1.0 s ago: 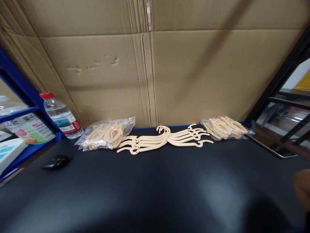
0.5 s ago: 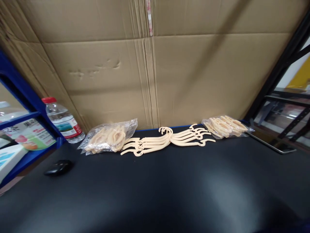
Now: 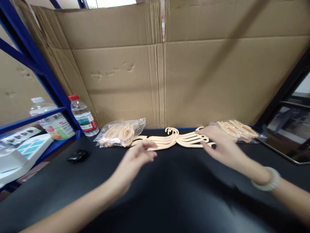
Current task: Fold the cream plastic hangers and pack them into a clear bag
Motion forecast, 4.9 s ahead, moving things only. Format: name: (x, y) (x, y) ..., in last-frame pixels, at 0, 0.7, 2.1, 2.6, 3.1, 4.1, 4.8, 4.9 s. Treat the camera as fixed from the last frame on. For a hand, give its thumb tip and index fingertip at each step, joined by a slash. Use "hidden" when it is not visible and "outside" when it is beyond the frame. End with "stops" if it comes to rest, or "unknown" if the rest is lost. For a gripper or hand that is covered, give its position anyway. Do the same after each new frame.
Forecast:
cream folding plastic hanger: (175, 141) (184, 135) (176, 142) (177, 155) (176, 181) (176, 177) (174, 169) (174, 169)
left hand: (150, 150)/(152, 144) (160, 164)/(160, 158) (158, 157)/(158, 150) (156, 151)/(153, 145) (170, 166)/(168, 163) (170, 163)/(169, 161) (166, 181)/(172, 167) (167, 181)/(173, 167)

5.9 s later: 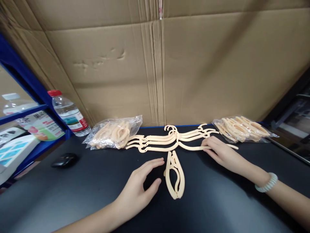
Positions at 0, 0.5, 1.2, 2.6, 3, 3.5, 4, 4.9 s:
cream folding plastic hanger: (177, 143) (192, 130) (175, 144) (177, 152) (177, 152) (173, 180) (175, 185) (176, 186)
left hand: (159, 178)/(165, 162) (147, 163)/(143, 154) (156, 164)/(157, 156) (154, 160)/(152, 160) (157, 160)/(153, 161) (164, 170)/(161, 169) (171, 181)/(168, 179) (171, 177)/(168, 177)
right hand: (205, 148)/(203, 150) (224, 139)/(220, 136) (210, 154)/(202, 149) (213, 145)/(207, 139) (215, 142)/(214, 147) (200, 190)/(184, 178) (204, 222)/(180, 186) (200, 210)/(180, 194)

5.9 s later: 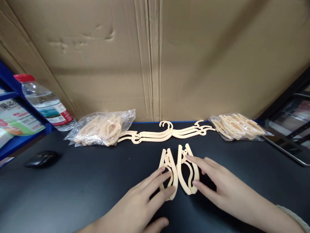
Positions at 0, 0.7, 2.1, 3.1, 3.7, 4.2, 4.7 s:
cream folding plastic hanger: (169, 175) (168, 169) (168, 187) stops
cream folding plastic hanger: (188, 172) (188, 167) (190, 181) stops
cream folding plastic hanger: (171, 135) (171, 135) (181, 127) (172, 140) (168, 149) stops
left hand: (164, 222)/(180, 190) (160, 219)/(175, 180) (146, 177)/(150, 166) (138, 173)/(130, 142) (141, 171)/(142, 157) (138, 167)/(139, 163) (140, 169)/(136, 169)
right hand: (195, 181)/(184, 156) (187, 185)/(184, 156) (209, 141)/(205, 139) (206, 156)/(196, 150) (207, 156)/(195, 151) (210, 150)/(202, 148) (207, 158)/(203, 146)

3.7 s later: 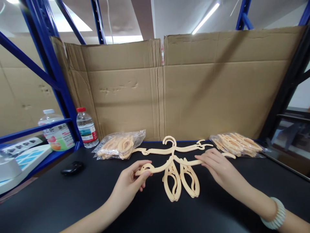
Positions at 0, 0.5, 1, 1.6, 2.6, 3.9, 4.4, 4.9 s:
cream folding plastic hanger: (173, 157) (173, 157) (171, 154) (178, 194) (173, 198) (151, 179) (154, 176) (158, 169)
left hand: (152, 170)/(152, 163) (151, 165)/(150, 167) (152, 167)/(148, 170) (156, 172)/(151, 178) (169, 190)/(172, 182) (152, 168)/(148, 168) (159, 197)/(162, 180) (165, 210)/(171, 180)
right hand: (204, 163)/(195, 159) (206, 158)/(201, 158) (202, 161)/(199, 153) (200, 162)/(203, 165) outside/(173, 197) (198, 169)/(188, 162) (193, 196)/(179, 173) (189, 214)/(173, 181)

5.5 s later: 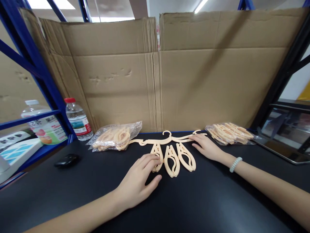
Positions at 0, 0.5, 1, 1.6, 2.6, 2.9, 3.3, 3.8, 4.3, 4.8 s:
cream folding plastic hanger: (170, 138) (178, 130) (175, 133) (165, 146) (165, 142) (165, 143) (164, 141) (170, 167) (172, 177) (169, 181)
left hand: (157, 175)/(163, 165) (153, 169)/(157, 162) (144, 154)/(139, 144) (149, 160)/(148, 155) (148, 159)/(147, 157) (149, 159)/(148, 157) (149, 158)/(148, 156) (149, 157)/(144, 156) (160, 169)/(157, 168) (161, 172)/(158, 169)
right hand: (193, 143)/(188, 139) (197, 139)/(197, 141) (198, 146)/(193, 143) (197, 151)/(193, 149) (206, 148)/(201, 143) (197, 148)/(193, 141) (193, 150)/(191, 142) (196, 144)/(194, 144) (185, 164)/(187, 162) (185, 193)/(169, 175)

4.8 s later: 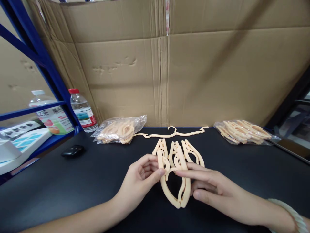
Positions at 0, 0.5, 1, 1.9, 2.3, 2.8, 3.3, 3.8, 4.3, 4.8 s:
cream folding plastic hanger: (175, 180) (177, 185) (177, 189) (209, 153) stops
cream folding plastic hanger: (175, 133) (175, 133) (175, 133) (175, 133) (175, 133) (175, 133) (181, 133) (190, 117) (180, 128) (170, 134)
left hand: (166, 170)/(163, 166) (169, 173)/(166, 170) (171, 176)/(167, 172) (159, 167)/(160, 156) (159, 167)/(160, 157) (160, 167)/(161, 158) (157, 167)/(160, 160) (152, 160)/(151, 152) (149, 156)/(140, 135) (151, 155)/(152, 143)
right hand: (193, 195)/(176, 174) (196, 214)/(176, 185) (195, 213)/(174, 188) (206, 151)/(207, 154) (208, 149)/(206, 148) (210, 137)/(197, 131) (206, 137)/(205, 138) (218, 131)/(218, 132) (214, 138)/(215, 139) (208, 145)/(208, 144)

